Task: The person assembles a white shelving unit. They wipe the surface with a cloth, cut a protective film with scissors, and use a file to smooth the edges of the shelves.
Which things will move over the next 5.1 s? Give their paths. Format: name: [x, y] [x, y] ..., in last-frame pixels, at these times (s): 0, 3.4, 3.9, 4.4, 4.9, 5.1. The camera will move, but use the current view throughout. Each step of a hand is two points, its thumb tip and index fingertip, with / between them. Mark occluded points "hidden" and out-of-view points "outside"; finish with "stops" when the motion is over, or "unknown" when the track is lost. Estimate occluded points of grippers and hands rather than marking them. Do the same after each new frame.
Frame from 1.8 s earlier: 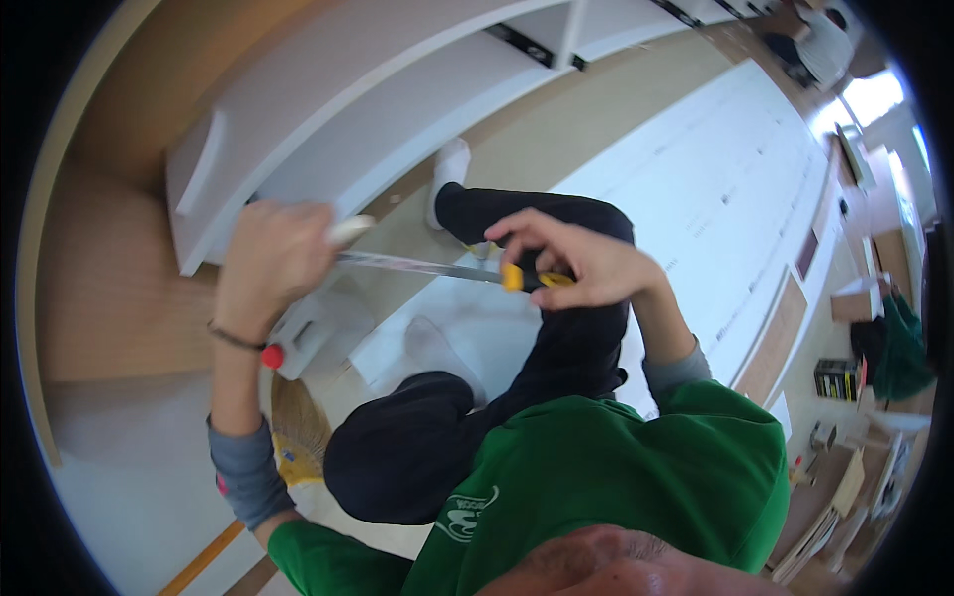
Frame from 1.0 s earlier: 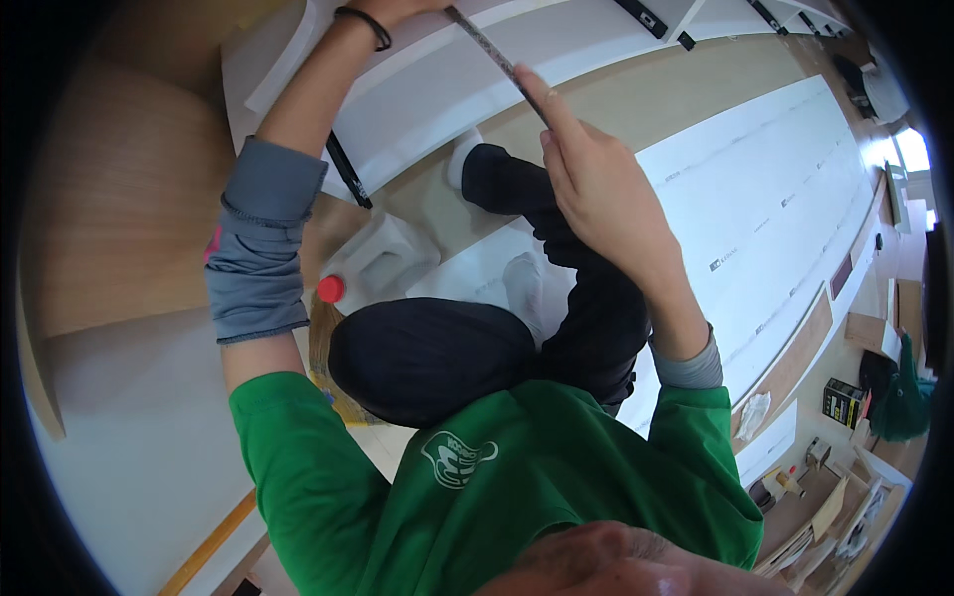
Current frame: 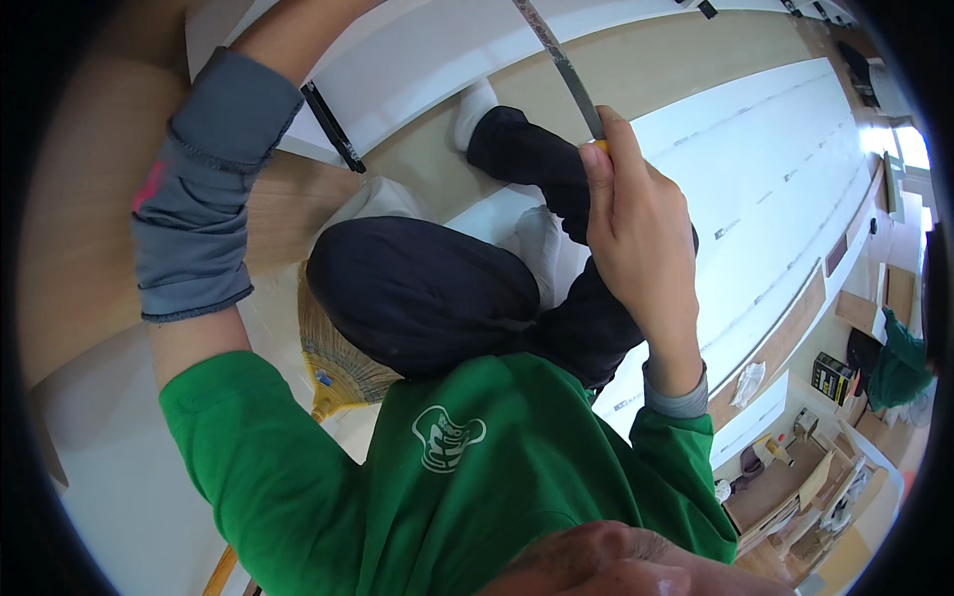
metal file with yellow-black handle: [568, 74] outside [465, 78] [580, 47] [456, 137] [484, 167]
right hand: [584, 150]/[596, 125] [545, 48]/[568, 48] [482, 139]/[515, 132] [566, 105]/[573, 86] [485, 238]/[485, 219] [512, 276]/[521, 246]

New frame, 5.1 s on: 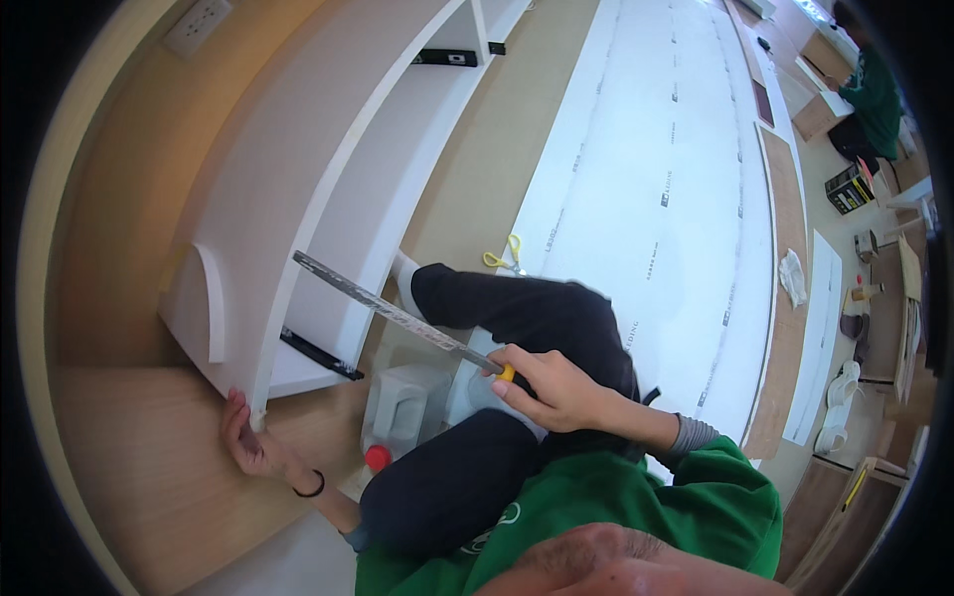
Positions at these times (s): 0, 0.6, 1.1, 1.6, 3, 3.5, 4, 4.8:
metal file with yellow-black handle: [422, 329] [350, 370] [323, 404] [330, 406] [327, 417] [324, 421] [320, 389] [430, 318]
left hand: [251, 414]/[243, 405] [214, 401]/[224, 371] [141, 294]/[169, 275] [149, 306]/[176, 277] [151, 301]/[152, 266] [149, 312]/[137, 267] [169, 270]/[155, 227] [218, 237]/[203, 243]
right hand: [490, 387]/[486, 361] [413, 423]/[412, 392] [371, 440]/[387, 424] [374, 439]/[387, 427] [362, 446]/[381, 438] [359, 448]/[384, 442] [352, 419]/[375, 410] [474, 386]/[487, 386]

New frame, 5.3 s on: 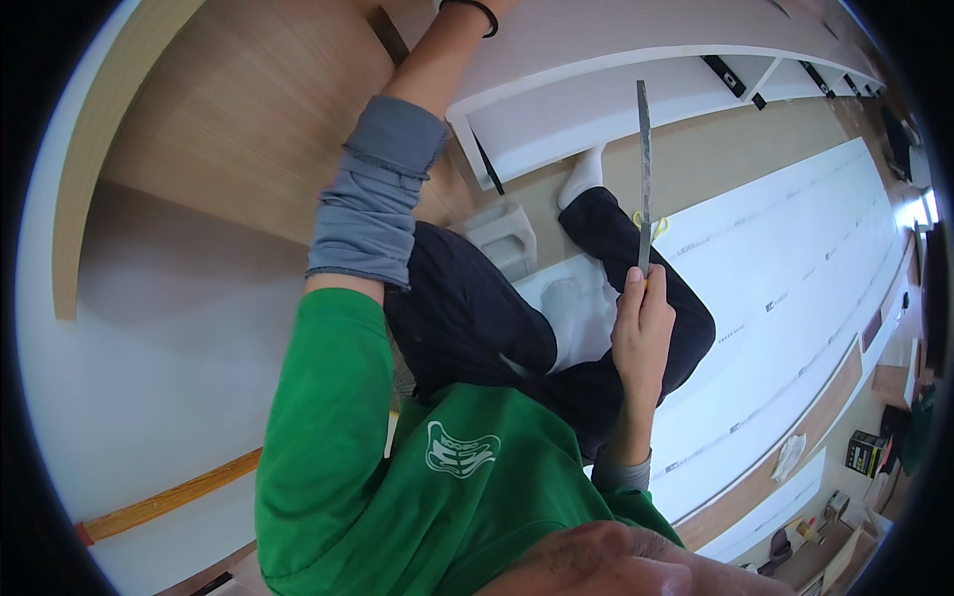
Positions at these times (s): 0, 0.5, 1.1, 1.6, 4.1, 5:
metal file with yellow-black handle: [647, 201] [637, 201] [612, 186] [493, 165] [481, 171] [478, 173]
right hand: [631, 269]/[628, 282] [625, 268]/[623, 284] [603, 258]/[609, 258] [506, 229]/[522, 221] [479, 209]/[505, 207] [480, 210]/[501, 210]

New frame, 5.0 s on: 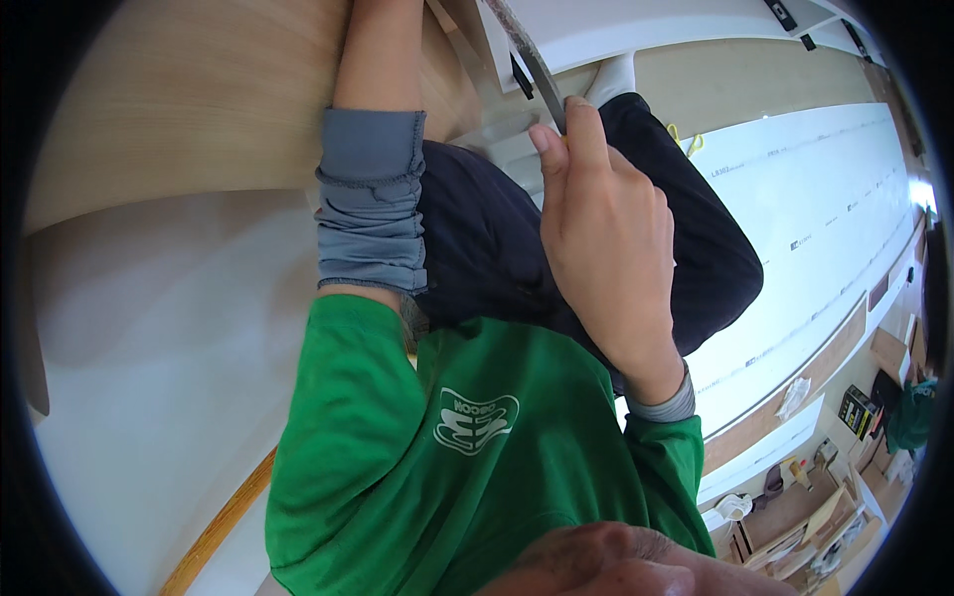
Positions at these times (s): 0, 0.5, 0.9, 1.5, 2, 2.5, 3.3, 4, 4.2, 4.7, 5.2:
metal file with yellow-black handle: [540, 74] [542, 78] [549, 42] [557, 60] [552, 19] [566, 2] [577, 46] [623, 6] [566, 52] [555, 60] [581, 57]
right hand: [545, 128]/[570, 127] [536, 141]/[572, 146] [547, 98]/[582, 112] [565, 125]/[595, 139] [556, 62]/[587, 75] [568, 31]/[591, 34] [588, 98]/[615, 112] [614, 34]/[637, 48] [583, 110]/[613, 123] [573, 123]/[601, 135] [591, 114]/[622, 130]

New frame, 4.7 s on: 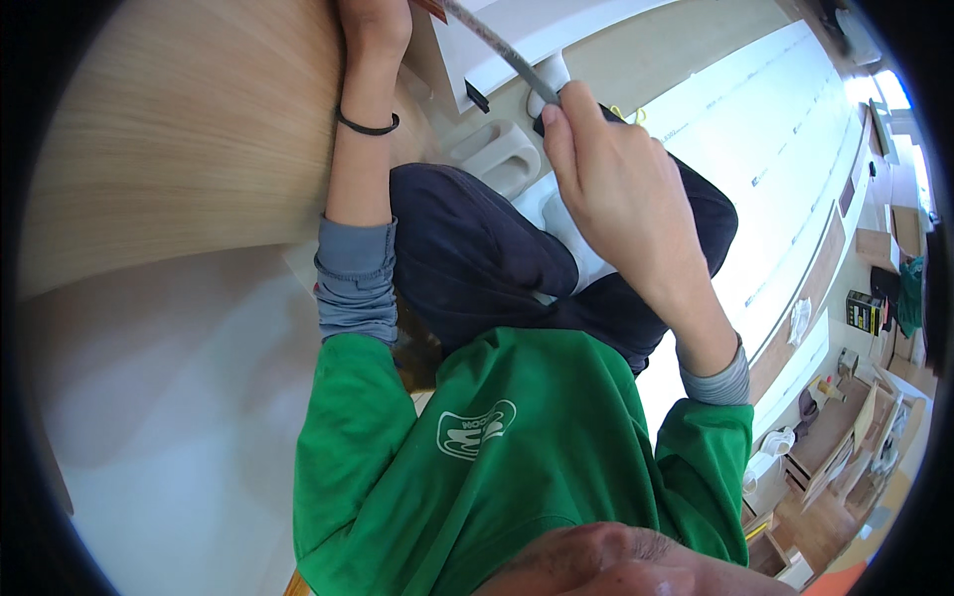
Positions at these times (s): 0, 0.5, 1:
metal file with yellow-black handle: [519, 63] [540, 56] outside
left hand: outside outside [456, 16]/outside
right hand: [547, 112]/[571, 119] [561, 101]/[587, 111] [602, 47]/[618, 52]

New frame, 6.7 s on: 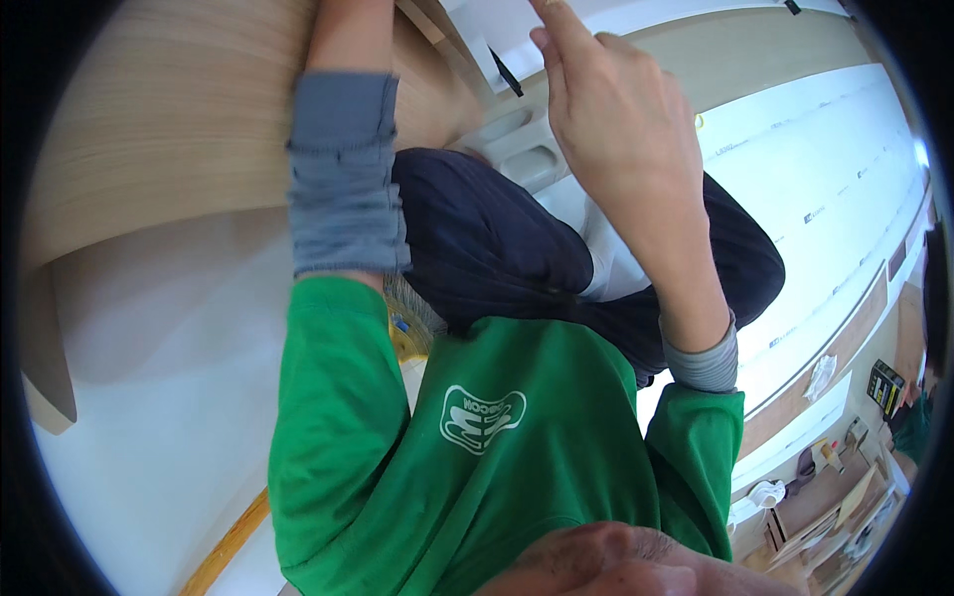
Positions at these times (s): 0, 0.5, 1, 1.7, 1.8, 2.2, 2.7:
metal file with yellow-black handle: hidden hidden [591, 17] [608, 13] [611, 13] outside outside
right hand: [562, 65]/outside [583, 32]/outside [593, 55]/[622, 62] [635, 16]/[662, 37] [620, 60]/[649, 69] [627, 22]/[657, 35] [607, 25]/[638, 34]

